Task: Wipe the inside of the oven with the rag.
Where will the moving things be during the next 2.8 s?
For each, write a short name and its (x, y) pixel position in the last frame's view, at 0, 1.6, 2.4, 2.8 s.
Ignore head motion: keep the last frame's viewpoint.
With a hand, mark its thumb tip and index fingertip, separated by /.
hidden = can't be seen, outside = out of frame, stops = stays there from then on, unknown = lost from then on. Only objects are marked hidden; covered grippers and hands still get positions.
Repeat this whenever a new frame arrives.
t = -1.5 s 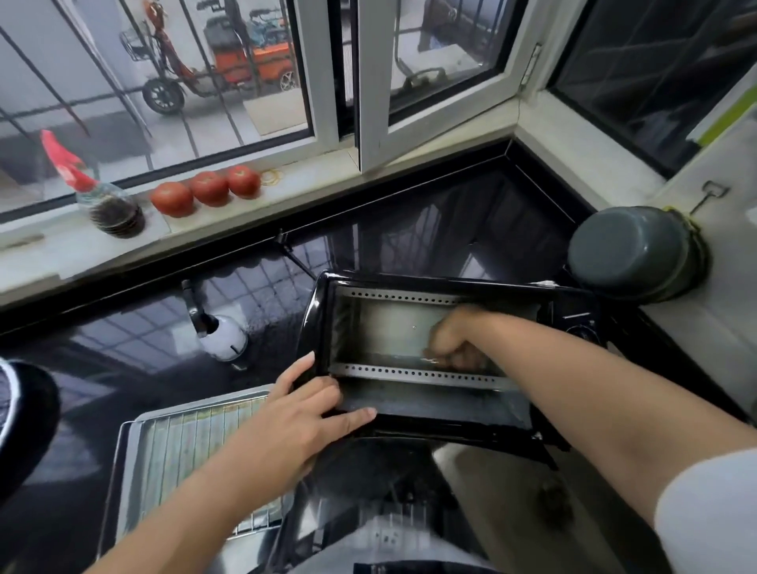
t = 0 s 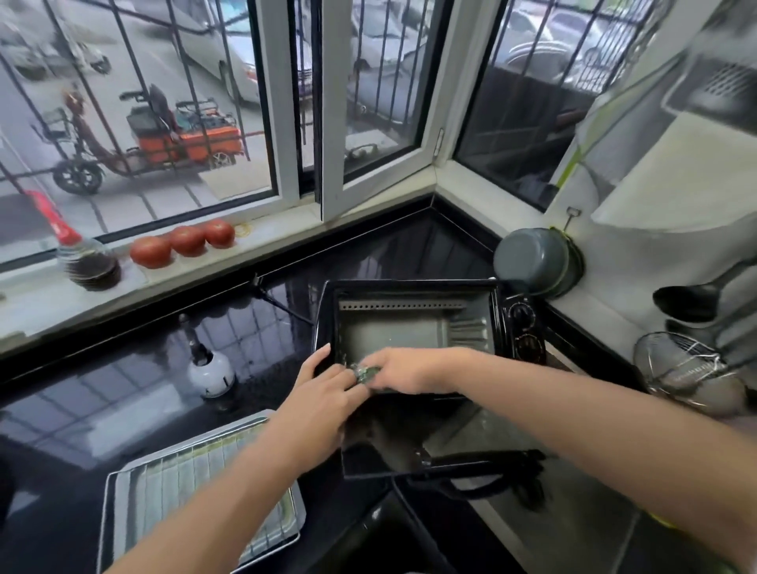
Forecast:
green patterned rag: (365, 374) (430, 311) stops
black toaster oven: (426, 343) (430, 320) stops
left hand: (324, 437)/(361, 403) (320, 382)/(372, 362) (346, 371)/(379, 362) (343, 382)/(377, 364)
right hand: (379, 387)/(376, 396) (446, 295)/(431, 304) (448, 313)/(439, 296) (441, 300)/(433, 295)

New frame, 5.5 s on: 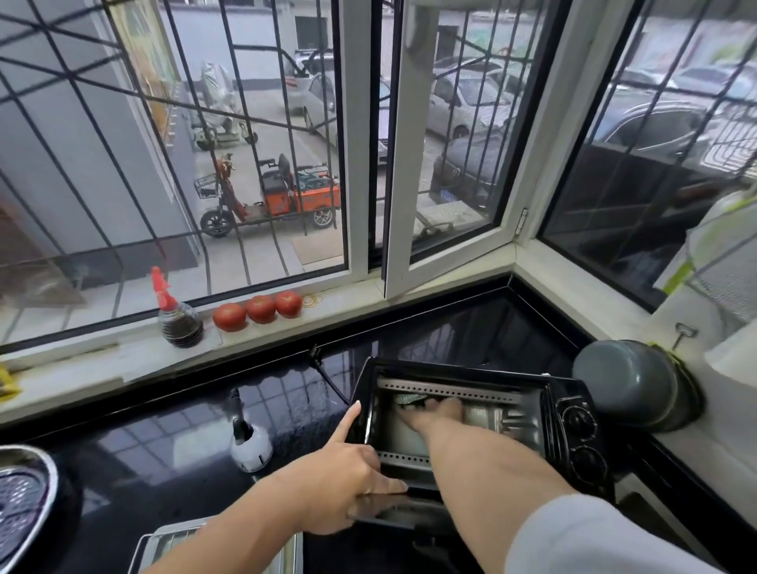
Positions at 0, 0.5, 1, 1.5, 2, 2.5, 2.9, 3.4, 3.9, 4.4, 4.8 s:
green patterned rag: (412, 400) (409, 404) (406, 408) (462, 451) (471, 419) (448, 388) (407, 397) (482, 390) (490, 391) (407, 382) (481, 397)
black toaster oven: (475, 433) (476, 436) (475, 440) (459, 438) (455, 432) (460, 427) stops
left hand: (371, 487)/(407, 474) (374, 487)/(412, 475) (363, 490)/(412, 484) (359, 482)/(408, 465) (350, 476)/(401, 467) (351, 473)/(386, 461) (367, 475)/(389, 453) (368, 472)/(393, 452) (368, 477)/(388, 457) (367, 485)/(388, 466) (354, 467)/(386, 468)

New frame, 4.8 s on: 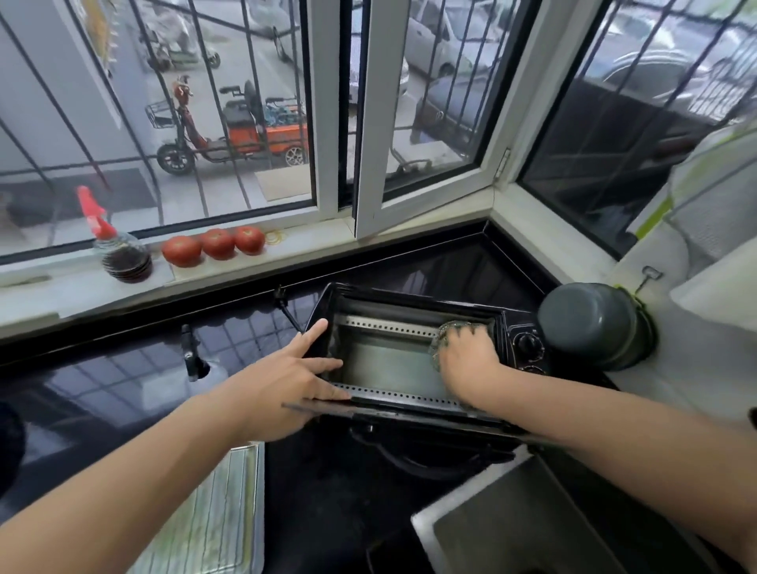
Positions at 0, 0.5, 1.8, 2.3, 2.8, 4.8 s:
green patterned rag: (447, 336) (443, 333) hidden (381, 313) (367, 311) (449, 320)
black toaster oven: (426, 359) (424, 363) (406, 359) (407, 351) stops
left hand: (313, 401)/(347, 402) (334, 407)/(371, 363) (318, 399)/(387, 395) (317, 395)/(371, 403) (321, 393)/(352, 403) (332, 391)/(390, 389)

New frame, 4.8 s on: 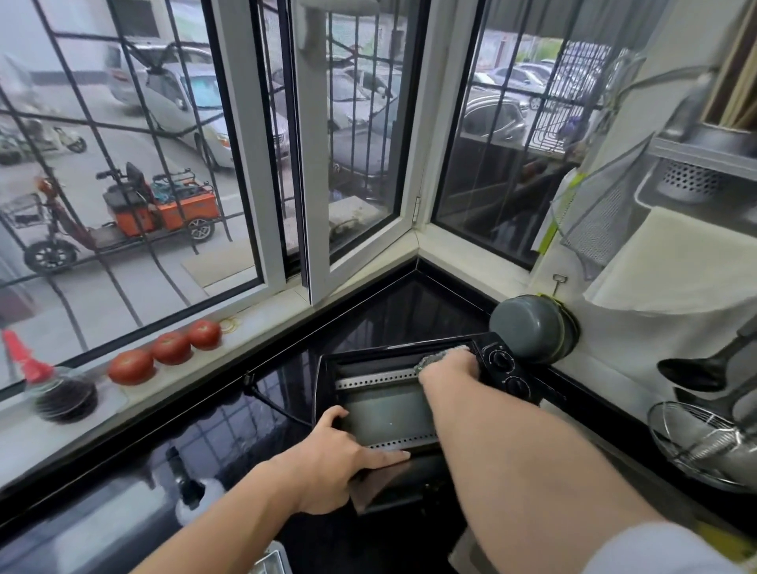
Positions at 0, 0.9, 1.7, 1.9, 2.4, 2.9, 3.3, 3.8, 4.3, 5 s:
green patterned rag: (432, 361) (403, 423) (459, 467) (422, 477) (453, 465) (467, 458) (462, 455) (442, 415) (425, 370) (436, 370)
black toaster oven: (416, 400) (428, 415) (436, 426) (436, 428) (437, 428) (437, 424) (437, 420) (433, 392) (432, 399) (430, 398)
left hand: (356, 462)/(410, 441) (349, 509)/(402, 476) (342, 550)/(373, 506) (338, 555)/(366, 512) (340, 541)/(361, 515) (339, 539)/(361, 513) (347, 520)/(361, 503) (357, 453)/(360, 455) (368, 471)/(376, 449) (367, 455)/(368, 444)
right hand: (436, 363)/(438, 361) (418, 401)/(385, 402) (473, 449)/(482, 459) (430, 470)/(437, 471) (473, 450)/(474, 459) (498, 442)/(502, 452) (490, 450)/(487, 462) (465, 412)/(467, 423) (426, 388)/(424, 381) (441, 361)/(432, 367)

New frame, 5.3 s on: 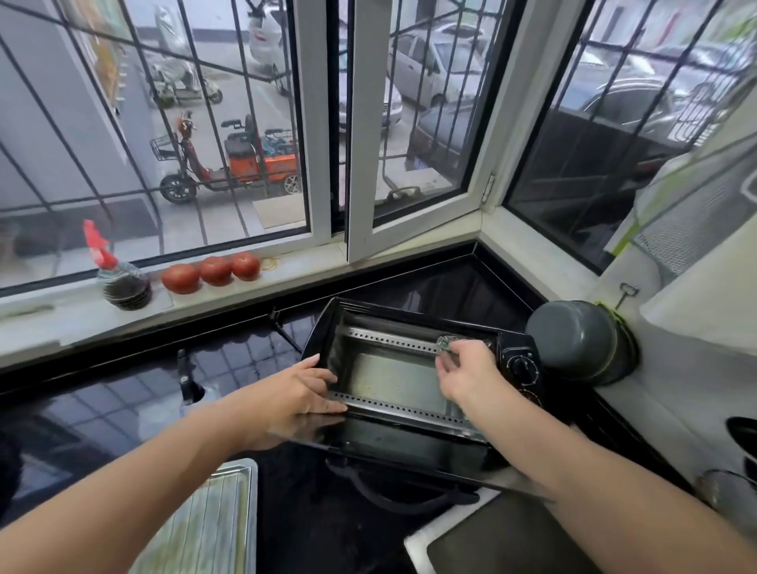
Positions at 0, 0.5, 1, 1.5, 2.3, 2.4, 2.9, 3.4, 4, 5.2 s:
green patterned rag: (447, 344) (354, 334) (338, 335) (343, 334) (344, 368) (335, 366) (329, 367) (327, 373) (336, 368) (323, 376)
black toaster oven: (421, 376) (425, 377) (429, 376) (428, 371) (429, 370) (428, 370) (427, 371) (423, 372) (423, 361) (423, 357)
left hand: (333, 415)/(341, 406) (319, 436)/(338, 419) (321, 428)/(336, 412) (322, 424)/(337, 412) (316, 427)/(339, 411) (315, 424)/(340, 409) (320, 433)/(337, 411) (326, 424)/(312, 350) (324, 406)/(313, 338) (346, 397)/(304, 327)
right hand: (445, 348)/(446, 339) (346, 335)/(342, 341) (336, 332)/(331, 335) (339, 344)/(330, 350) (352, 376)/(337, 377) (349, 374)/(332, 376) (329, 360)/(342, 367) (331, 365)/(340, 369) (356, 363)/(346, 364) (320, 377)/(335, 381)

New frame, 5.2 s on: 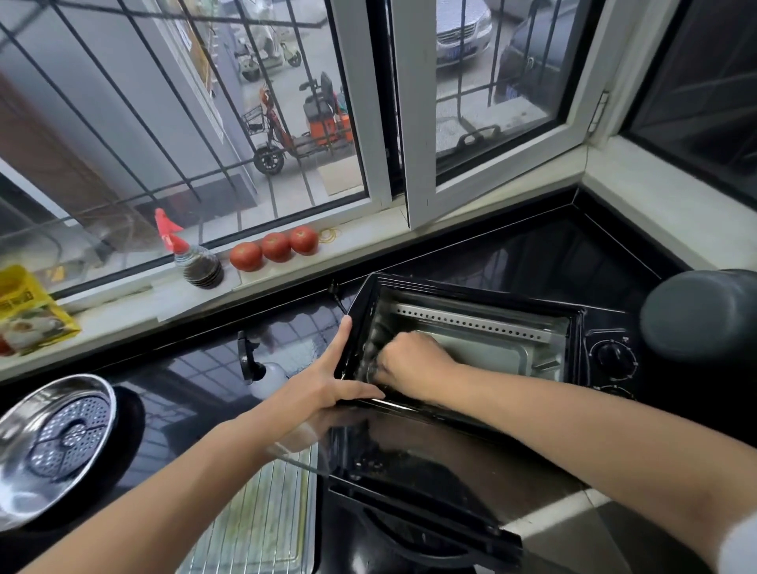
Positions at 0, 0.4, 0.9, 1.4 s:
green patterned rag: (373, 365) (369, 363) (375, 310) (400, 337)
right hand: (369, 366)/(387, 369) (367, 364)/(383, 369) (377, 297)/(387, 323) (398, 327)/(384, 341)

